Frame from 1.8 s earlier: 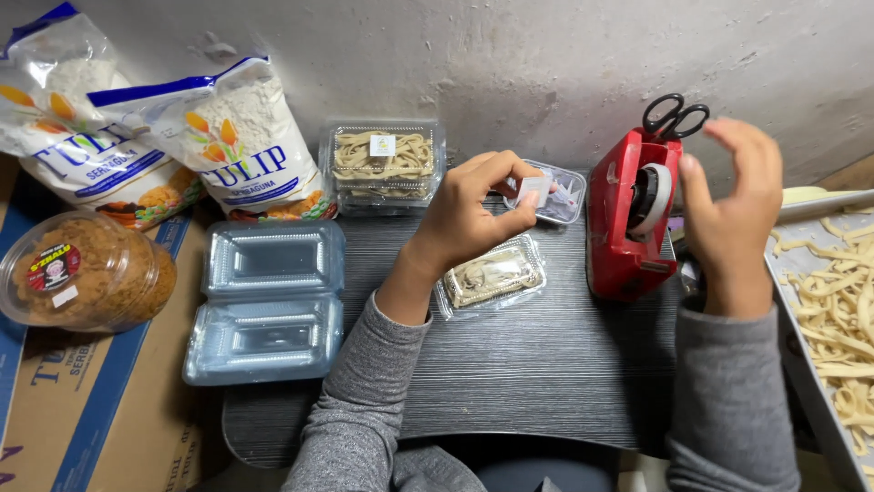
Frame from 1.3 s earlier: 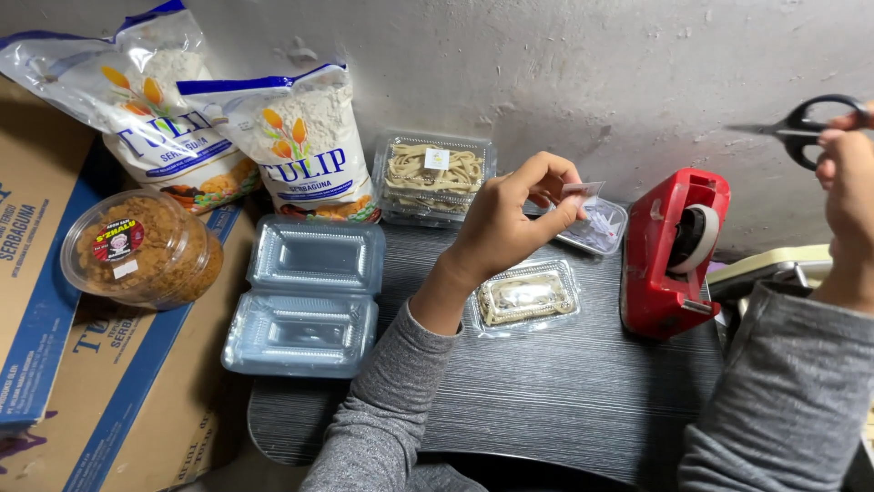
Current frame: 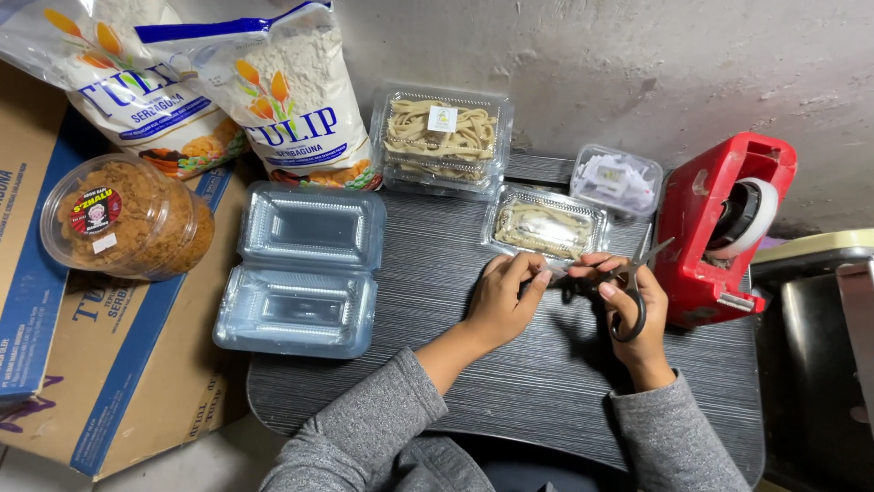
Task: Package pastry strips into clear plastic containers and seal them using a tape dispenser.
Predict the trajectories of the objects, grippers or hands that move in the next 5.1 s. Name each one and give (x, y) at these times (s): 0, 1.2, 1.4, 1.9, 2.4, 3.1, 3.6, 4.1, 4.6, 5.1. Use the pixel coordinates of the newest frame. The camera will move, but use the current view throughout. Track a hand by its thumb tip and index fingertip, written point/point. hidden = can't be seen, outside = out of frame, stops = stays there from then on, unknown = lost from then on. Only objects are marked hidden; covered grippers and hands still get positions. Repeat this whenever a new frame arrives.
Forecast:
black-handled scissors: (621, 277) (566, 312) stops
left hand: (547, 274)/(544, 270) (546, 274)/(544, 271) (548, 274)/(544, 273) (547, 274)/(542, 273) (545, 272)/(540, 282) (542, 271)/(536, 284) stops
right hand: (603, 285)/(605, 270) (549, 345)/(550, 325) (549, 342)/(550, 324) (545, 341)/(549, 322) (538, 345)/(548, 327) (535, 345)/(549, 331) (535, 347)/(549, 331) (549, 359)/(549, 329) (543, 359)/(549, 329) (537, 354)/(549, 328)

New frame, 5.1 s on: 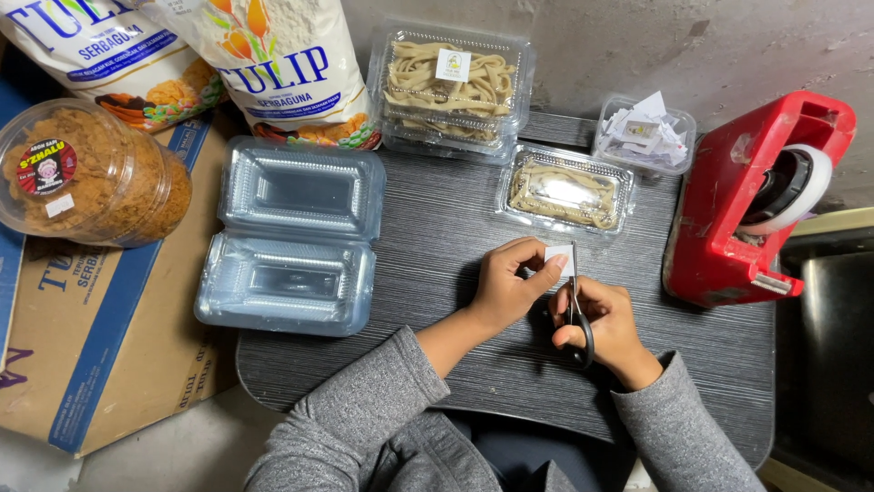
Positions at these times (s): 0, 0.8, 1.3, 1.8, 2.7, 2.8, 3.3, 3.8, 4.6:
black-handled scissors: (575, 301) (598, 281) (626, 273) (601, 279) (578, 292) stops
small white label sticker: (560, 258) (565, 261) (581, 268) (560, 240) (565, 251) stops
left hand: (561, 258)/(549, 272) (563, 259)/(560, 271) (577, 272)/(582, 274) (557, 247)/(552, 271) (562, 256)/(546, 286) stops
right hand: (547, 341)/(559, 312) (565, 291)/(571, 282) (595, 271)/(603, 266) (571, 283)/(574, 275) (558, 320)/(555, 298) (559, 320)/(555, 297) (558, 319)/(556, 298) (554, 317)/(561, 299) (550, 313)/(562, 302)

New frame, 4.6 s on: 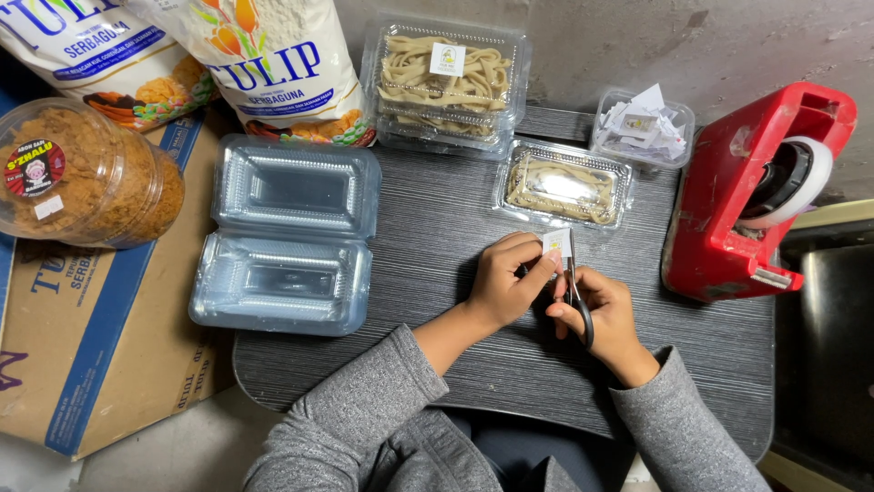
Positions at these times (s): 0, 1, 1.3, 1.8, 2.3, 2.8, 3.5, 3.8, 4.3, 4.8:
black-handled scissors: (572, 284) (576, 285) (581, 283) (602, 271) (569, 295) stops
small white label sticker: (557, 243) (560, 251) (561, 259) (567, 261) (557, 245) stops
left hand: (559, 250)/(541, 276) (561, 259)/(547, 283) (557, 267)/(541, 289) (558, 258)/(543, 273) (551, 242)/(539, 256) stops
right hand: (546, 309)/(558, 298) (554, 317)/(558, 301) (556, 307)/(561, 294) (569, 277)/(572, 276) (547, 328)/(544, 302) (551, 322)/(549, 300) stops

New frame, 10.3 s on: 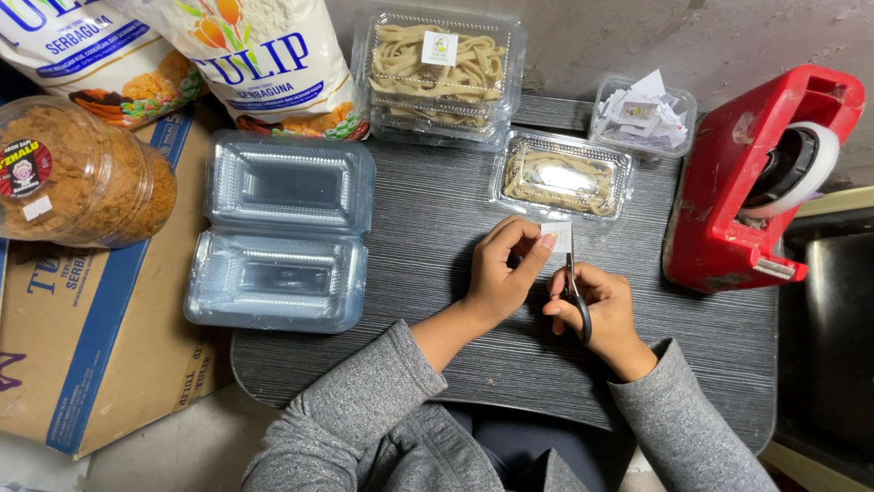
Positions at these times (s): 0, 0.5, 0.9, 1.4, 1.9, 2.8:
black-handled scissors: (571, 283) (574, 280) (631, 260) (587, 283) (556, 314) (667, 277)
left hand: (551, 234)/(540, 250) (551, 232)/(541, 249) (538, 228)/(532, 247) (552, 242)/(537, 240) (530, 232)/(519, 192) (536, 238)/(530, 216)
right hand: (541, 307)/(555, 295) (543, 304)/(555, 290) (611, 260)/(607, 262) (540, 292)/(573, 245) (569, 315)/(569, 275) (628, 287)/(639, 251)

